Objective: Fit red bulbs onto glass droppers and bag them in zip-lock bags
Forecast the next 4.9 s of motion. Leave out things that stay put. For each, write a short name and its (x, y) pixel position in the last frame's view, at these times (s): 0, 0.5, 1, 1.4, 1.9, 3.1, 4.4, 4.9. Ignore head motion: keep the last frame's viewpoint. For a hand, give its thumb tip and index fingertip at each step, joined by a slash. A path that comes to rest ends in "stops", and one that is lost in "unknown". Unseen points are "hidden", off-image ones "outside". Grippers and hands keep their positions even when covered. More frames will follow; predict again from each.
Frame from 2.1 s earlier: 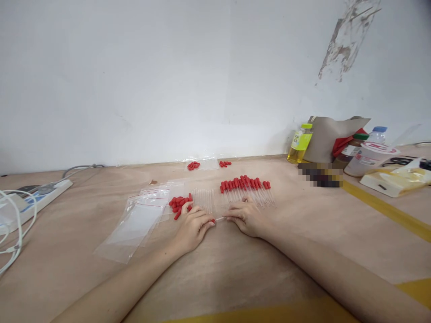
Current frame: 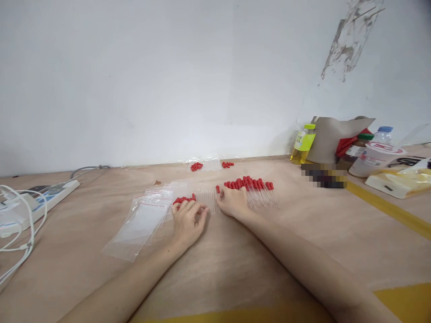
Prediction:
red rubber bulb: hidden (193, 197) (201, 204) (209, 211) (213, 216) (214, 223) (222, 188) hidden
clear glass dropper tube: hidden hidden hidden (236, 202) (225, 214) (223, 222) (224, 199) hidden
red rubber bulb: hidden hidden hidden hidden hidden hidden (182, 210) (193, 202)
left hand: (206, 209)/(205, 211) (195, 191)/(187, 195) unknown
right hand: (219, 196)/(222, 198) (219, 199)/(222, 199) (220, 192)/(222, 195) (239, 203)/(231, 200) (234, 214)/(230, 215) (226, 219)/(230, 228) (217, 193)/(224, 197) (213, 200)/(216, 197)

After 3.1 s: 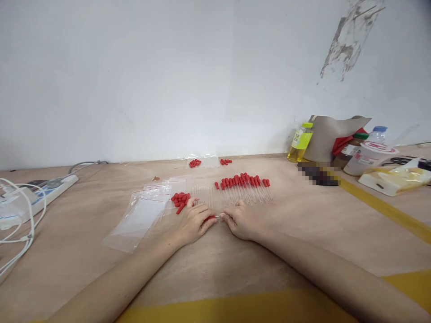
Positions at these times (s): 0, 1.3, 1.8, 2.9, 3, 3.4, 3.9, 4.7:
red rubber bulb: (211, 217) (219, 184) hidden (219, 184) stops
clear glass dropper tube: (220, 216) (222, 195) hidden hidden hidden hidden hidden hidden
red rubber bulb: hidden (180, 205) (191, 197) (209, 209) (208, 212) (210, 217) (208, 221) (211, 220)
clear glass dropper tube: hidden hidden (209, 198) (222, 210) (222, 212) (222, 216) (222, 218) (220, 219)
left hand: (216, 219)/(215, 220) (182, 208)/(176, 210) (193, 202)/(195, 200) (211, 212)/(213, 211) (213, 214)/(213, 214) (214, 220)/(215, 221) (215, 223)/(214, 225) (214, 222)/(216, 219)
right hand: (223, 214)/(226, 222) (215, 189)/(221, 193) (210, 195)/(213, 193) (231, 213)/(227, 214) (231, 214)/(227, 216) (230, 214)/(228, 217) (229, 215)/(229, 219) (223, 219)/(225, 225)

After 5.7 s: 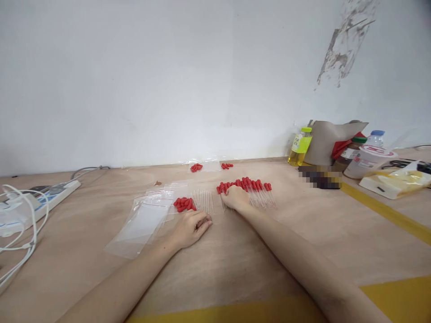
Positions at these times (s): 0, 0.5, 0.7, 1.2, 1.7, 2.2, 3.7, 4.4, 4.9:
red rubber bulb: hidden hidden hidden (191, 208) (194, 207) (200, 204) (218, 222) (216, 221) (229, 193)
clear glass dropper tube: hidden hidden (211, 201) (231, 194) (241, 205) (238, 205) (227, 220) (224, 221) (236, 204)
left hand: (210, 221)/(210, 224) (211, 224)/(200, 232) (211, 224)/(200, 232) (196, 212)/(194, 208) (194, 208)/(199, 208) (196, 208)/(201, 206) (220, 223)/(223, 227) (219, 222)/(222, 223) (205, 215)/(202, 218)
right hand: (223, 193)/(226, 197) (216, 196)/(220, 198) (214, 199)/(217, 199) (230, 195)/(231, 199) (246, 208)/(239, 207) (245, 209)/(238, 206) (234, 219)/(229, 222) (231, 222)/(229, 226) (238, 205)/(239, 212)

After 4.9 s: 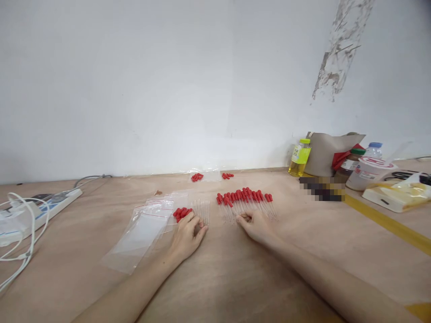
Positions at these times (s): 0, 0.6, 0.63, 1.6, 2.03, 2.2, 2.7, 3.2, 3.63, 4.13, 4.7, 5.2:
red rubber bulb: hidden (191, 217) (191, 218) (192, 212) (208, 222) (211, 225) (213, 229) (216, 235) (213, 238) (227, 209) (228, 198) hidden
clear glass dropper tube: hidden hidden hidden hidden (232, 214) (231, 221) (224, 228) (224, 231) (223, 236) (237, 217) hidden hidden
left hand: (205, 226)/(202, 229) (200, 222)/(192, 221) (199, 222)/(192, 220) (192, 215)/(194, 214) (208, 225)/(212, 223) (215, 228)/(217, 229) (216, 231)/(218, 230) (217, 236)/(221, 238) (218, 239)/(220, 241) (210, 232)/(212, 223) (212, 236)/(205, 241) (212, 236)/(206, 241)
right hand: (239, 216)/(240, 223) (224, 208)/(229, 219) (224, 208)/(229, 219) unknown

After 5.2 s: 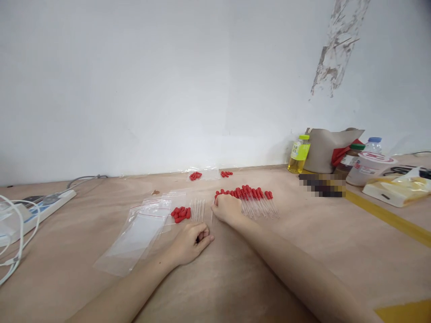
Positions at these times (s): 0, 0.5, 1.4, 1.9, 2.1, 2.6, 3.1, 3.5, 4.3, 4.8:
red rubber bulb: hidden (189, 210) (198, 212) (211, 232) (212, 231) (216, 236) (215, 238) (216, 238) (239, 193) hidden
clear glass dropper tube: (212, 213) (219, 214) (235, 217) (231, 221) (225, 230) (224, 234) (224, 236) (223, 238) (245, 204) hidden
left hand: (212, 236)/(205, 242) (199, 222)/(194, 226) (194, 218)/(196, 217) (215, 234)/(213, 230) (215, 232)/(218, 232) (217, 238)/(222, 241) (217, 239)/(220, 242) (219, 240)/(223, 242) (211, 235)/(202, 243) (206, 229)/(204, 231)

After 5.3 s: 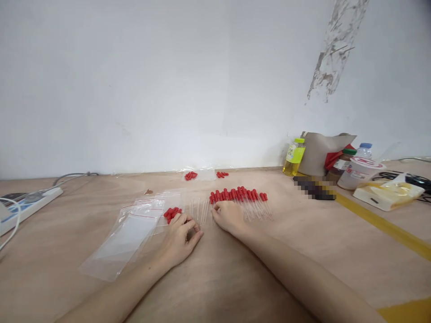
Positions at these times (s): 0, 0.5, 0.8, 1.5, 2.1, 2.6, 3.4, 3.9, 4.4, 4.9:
red rubber bulb: hidden (177, 213) (173, 211) (191, 211) (211, 238) (211, 233) (213, 240) (211, 244) (208, 228) (232, 190)
clear glass dropper tube: hidden (202, 212) (201, 211) (234, 212) (226, 228) (223, 232) (221, 236) (222, 241) (223, 228) (238, 202)
left hand: (201, 230)/(198, 233) (187, 211)/(182, 215) (174, 207)/(170, 208) (188, 214)/(185, 217) (213, 236)/(216, 239) (212, 234)/(215, 238) (216, 241)/(218, 247) (216, 245)/(218, 251) (205, 229)/(210, 218) (205, 233)/(204, 234)
right hand: (216, 207)/(216, 210) (207, 205)/(209, 204) (206, 206)/(208, 206) (237, 215)/(235, 217) (233, 229)/(231, 231) (232, 233)/(228, 236) (229, 232)/(225, 237) (227, 239)/(229, 249) (228, 227)/(225, 230) (234, 197)/(235, 192)

